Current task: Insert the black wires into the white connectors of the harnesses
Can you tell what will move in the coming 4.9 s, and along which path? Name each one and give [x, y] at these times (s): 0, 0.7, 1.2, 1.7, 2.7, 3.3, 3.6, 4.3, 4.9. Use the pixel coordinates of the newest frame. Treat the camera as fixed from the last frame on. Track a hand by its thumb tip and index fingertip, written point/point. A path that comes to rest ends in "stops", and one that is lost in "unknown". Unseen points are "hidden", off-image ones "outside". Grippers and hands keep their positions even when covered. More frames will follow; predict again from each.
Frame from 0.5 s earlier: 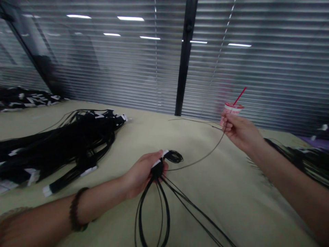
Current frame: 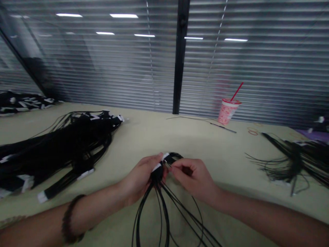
black wire harness with white connectors: [158, 172] [159, 176] [160, 177] [160, 177] [161, 179] [157, 175] [155, 177] [158, 175] [155, 174]
left hand: [164, 154]/[168, 168] [165, 155]/[169, 173] [166, 156]/[170, 174] [167, 156]/[170, 174] [168, 158]/[170, 178] [164, 152]/[170, 168] [163, 153]/[172, 173] [163, 153]/[168, 173] [162, 152]/[165, 166]
right hand: [172, 171]/[170, 180] [173, 170]/[176, 180] [175, 171]/[176, 181] [173, 171]/[175, 179] [174, 171]/[175, 179] [178, 172]/[181, 167] [185, 167]/[192, 168] [174, 187]/[175, 189] [220, 131]/[217, 133]

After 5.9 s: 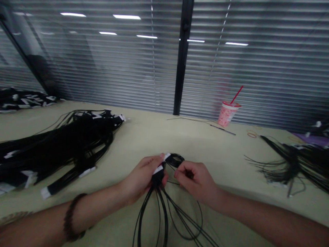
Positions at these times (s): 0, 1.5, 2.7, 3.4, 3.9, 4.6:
black wire harness with white connectors: [158, 176] [163, 184] [155, 171] [156, 171] [153, 169] [155, 174]
left hand: [165, 154]/[168, 171] [172, 163]/[173, 183] [160, 149]/[163, 168] [159, 150]/[162, 165] [157, 147]/[159, 161] [160, 151]/[163, 172]
right hand: [178, 175]/[181, 182] [178, 177]/[179, 186] [185, 163]/[192, 162] [178, 174]/[176, 176] [229, 124]/[227, 121] [178, 174]/[183, 182]

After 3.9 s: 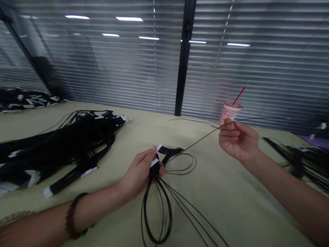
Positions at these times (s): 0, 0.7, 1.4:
left hand: [159, 148]/[161, 162] [162, 152]/[164, 173] [164, 153]/[165, 174]
right hand: [231, 125]/[230, 122] [180, 175]/[184, 183] [180, 181]/[184, 190]

